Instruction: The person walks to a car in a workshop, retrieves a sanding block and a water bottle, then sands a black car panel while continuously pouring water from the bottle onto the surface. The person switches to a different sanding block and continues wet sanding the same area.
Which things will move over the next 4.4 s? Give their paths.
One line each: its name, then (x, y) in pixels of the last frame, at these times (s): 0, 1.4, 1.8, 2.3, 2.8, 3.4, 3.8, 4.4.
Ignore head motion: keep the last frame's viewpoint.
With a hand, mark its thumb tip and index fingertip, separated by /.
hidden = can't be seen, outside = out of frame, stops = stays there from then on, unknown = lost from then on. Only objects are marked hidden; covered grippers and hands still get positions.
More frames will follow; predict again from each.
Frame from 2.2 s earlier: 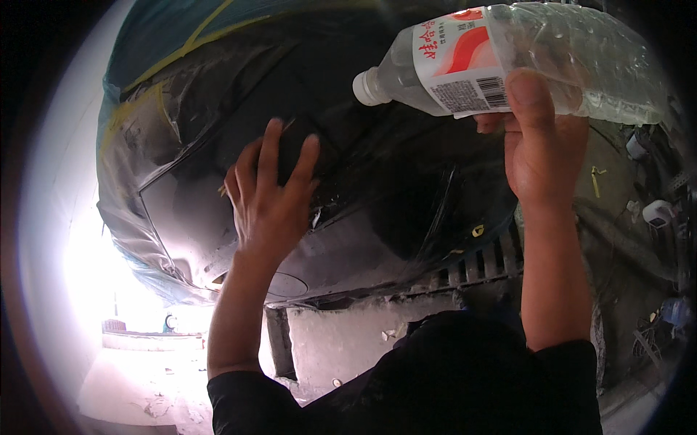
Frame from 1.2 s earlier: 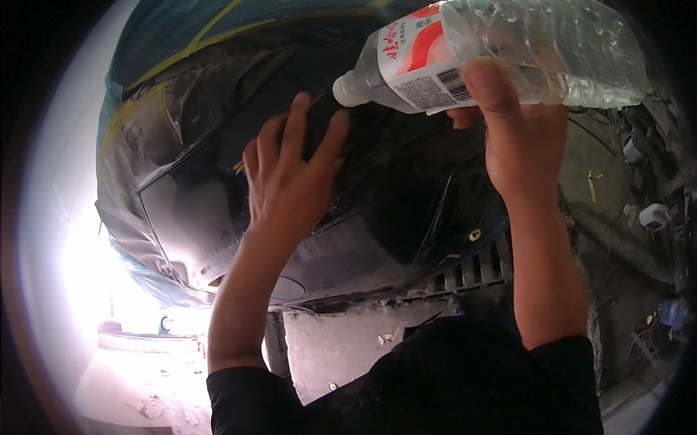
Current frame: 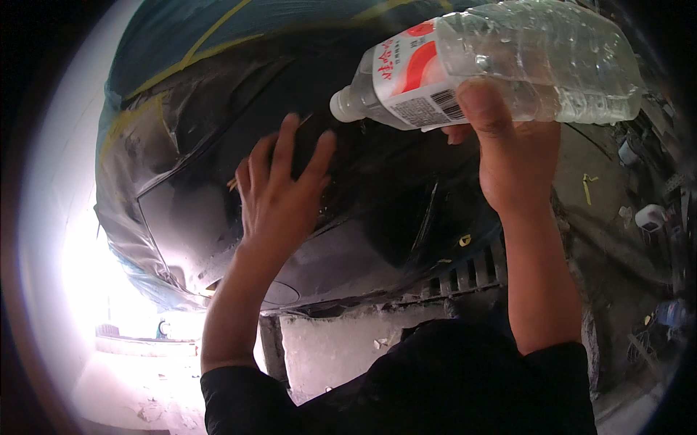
clear plastic water bottle with red and white label: (487, 67) (478, 62) (479, 67) (484, 64) (476, 100) (478, 45) (460, 40) (463, 55)
wide black sanding block: (289, 163) (300, 141) (298, 147) (276, 226) (403, 252) (458, 182) (445, 174) (437, 188)
left hand: (318, 174)/(333, 133) (325, 164)/(342, 119) (327, 164)/(342, 125) (298, 250)/(290, 209) (392, 263)/(421, 218) (405, 228)/(367, 161) (410, 173)/(377, 105) (360, 231)/(339, 157)
right hand: (469, 79)/(490, 40) (464, 69)/(480, 50) (482, 78)/(481, 47) (482, 81)/(479, 53) (464, 129)/(485, 76) (468, 48)/(479, 30) (449, 41)/(472, 21) (453, 67)/(477, 35)

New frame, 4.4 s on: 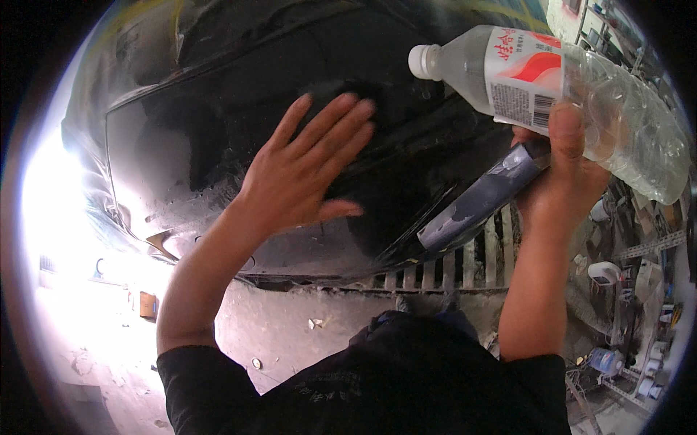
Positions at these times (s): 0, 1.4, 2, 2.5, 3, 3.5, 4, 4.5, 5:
clear plastic water bottle with red and white label: (560, 95) (566, 90) (576, 181) (577, 182) (581, 160) (563, 178) (544, 167) (531, 140) (543, 147)
wide black sanding block: (481, 198) (491, 203) (515, 256) (537, 264) (394, 217) (279, 130) (299, 116) (297, 115) (286, 126)
left hand: (361, 212)/(368, 126) (345, 259)/(331, 215) (498, 316)/(491, 242) (547, 304)/(532, 243) (405, 267)/(378, 226) (296, 161)/(322, 119) (321, 154)/(352, 114) (324, 146)/(356, 113) (308, 155)/(338, 120)
right hand: (562, 105)/(569, 83) (569, 104)/(568, 79) (588, 199)/(563, 174) (604, 212)/(561, 193) (608, 197)/(584, 147) (580, 221)/(574, 165) (568, 211)/(568, 159) (542, 174)/(566, 131) (565, 187)/(573, 139)

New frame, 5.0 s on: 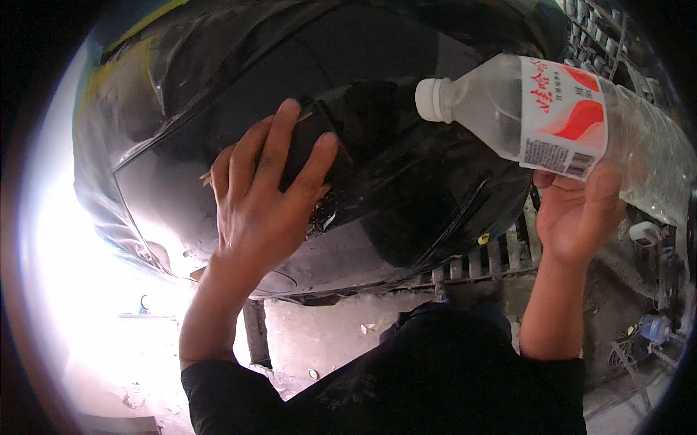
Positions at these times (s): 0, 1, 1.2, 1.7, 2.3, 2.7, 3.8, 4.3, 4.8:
clear plastic water bottle with red and white label: (572, 123) (588, 147) (589, 147) (582, 90) (585, 75) (588, 74) (586, 61) stops
wide black sanding block: (289, 156) (319, 111) (302, 146) (308, 138) (311, 136) (316, 134) (317, 123) (309, 135) (341, 97)
left hand: (321, 179)/(342, 137) (345, 154)/(377, 103) (325, 169)/(354, 122) (334, 161)/(364, 114) (340, 159)/(369, 108) (348, 154)/(376, 103) (352, 148)/(382, 95) (346, 153)/(372, 103) (373, 134)/(403, 86)
right hand: (604, 168)/(599, 106) (629, 194)/(601, 134) (631, 189)/(606, 139) (623, 133)/(588, 93) (600, 82)/(584, 59) (620, 104)/(587, 62) (593, 65)/(572, 35) (611, 82)/(583, 44) (608, 90)/(581, 49)

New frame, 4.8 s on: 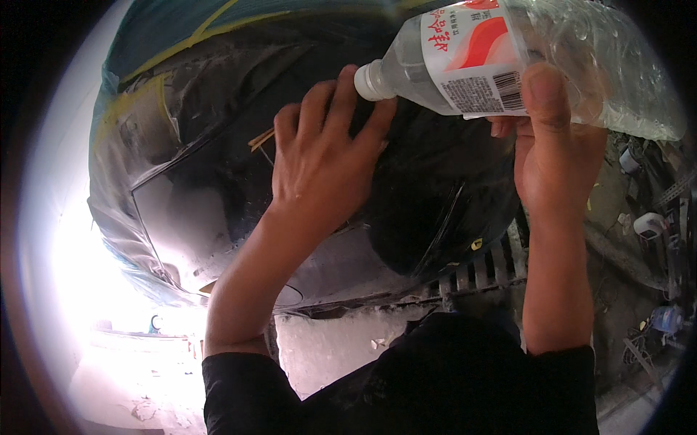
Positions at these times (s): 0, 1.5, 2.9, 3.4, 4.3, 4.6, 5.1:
clear plastic water bottle with red and white label: (523, 62) (515, 69) (516, 61) (512, 64) (516, 69) (518, 62) (540, 66)
wide black sanding block: (330, 122) (302, 162) (316, 131) (307, 150) (296, 169) (312, 143) (306, 157)
left hand: (359, 151)/(379, 109) (334, 175)/(350, 133) (348, 158)/(365, 115) (339, 169)/(357, 128) (326, 183)/(342, 141) (345, 165)/(364, 121) (338, 172)/(355, 128)
right hand: (541, 80)/(528, 49) (521, 79)/(518, 48) (524, 68)/(516, 51) (529, 77)/(513, 46) (505, 84)/(504, 54) (523, 80)/(510, 50) (559, 84)/(534, 49)

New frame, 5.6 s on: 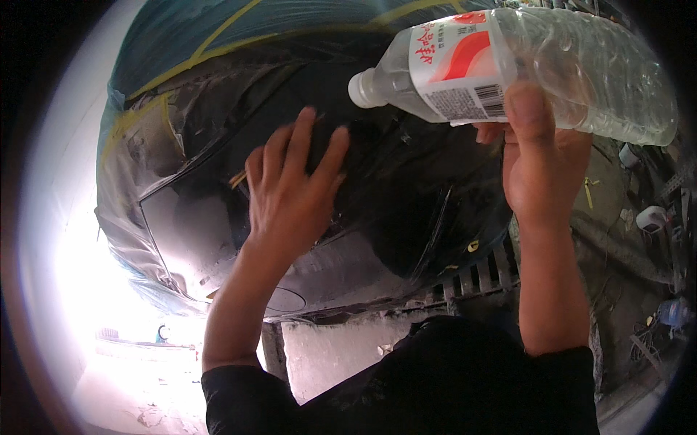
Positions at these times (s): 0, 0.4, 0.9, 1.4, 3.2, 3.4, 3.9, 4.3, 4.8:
clear plastic water bottle with red and white label: (515, 71) (523, 77) (520, 72) (516, 73) (561, 83) (598, 137) (582, 314) (540, 414) outside
wide black sanding block: (301, 161) (305, 154) (319, 133) (315, 143) (419, 222) (388, 250) (426, 302) (484, 284) (619, 268)
left hand: (334, 171)/(347, 130) (339, 167)/(353, 124) (349, 156)/(367, 110) (348, 162)/(363, 118) (440, 230)/(384, 187) (402, 257)/(345, 205) (441, 313)/(420, 257) (496, 285)/(492, 246) (626, 237)/(625, 240)
right hand: (527, 89)/(518, 55) (538, 99)/(528, 63) (520, 100)/(520, 52) (522, 101)/(525, 53) (604, 111)/(568, 69) (641, 148)/(606, 116) (597, 309)/(585, 303) (550, 409)/(540, 408) (539, 430)/(532, 432)

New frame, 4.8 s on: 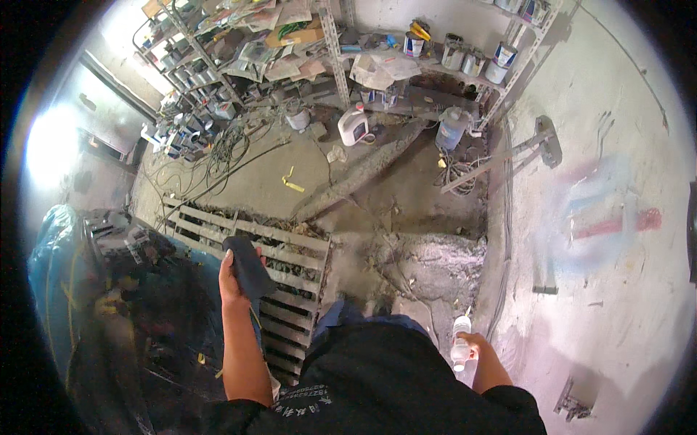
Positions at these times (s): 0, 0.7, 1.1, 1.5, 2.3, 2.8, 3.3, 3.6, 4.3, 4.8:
clear plastic water bottle with red and white label: (461, 341) (468, 294) (463, 257) (482, 215) hidden hidden (480, 192) (470, 177) (390, 192) (281, 328)
wide black sanding block: (249, 268) (306, 111) (360, 76) (378, 56) (378, 44) (378, 44) (378, 44) (378, 44) hidden hidden
thin yellow sanding block with dark sandpaper: (421, 28) (421, 28) (421, 28) (421, 28) (421, 28) (420, 25) outside (232, 47) (241, 348) (251, 384)
left hand: (227, 251)/(243, 242) (291, 108)/(304, 108) (343, 74)/(350, 78) (361, 55)/(363, 60) (403, 39)/(395, 40) (407, 35)/(407, 34) (358, 32)/(360, 26) (250, 85)/(241, 77) (238, 342)/(235, 339) (254, 356)/(253, 347)
right hand: (456, 336)/(457, 342) (463, 290)/(460, 299) (463, 256)/(459, 267) (473, 201)/(467, 212) (476, 173)/(469, 184) (479, 173)/(472, 184) (487, 176)/(480, 187) (447, 156)/(444, 170) (379, 179)/(380, 192) (272, 313)/(272, 324)

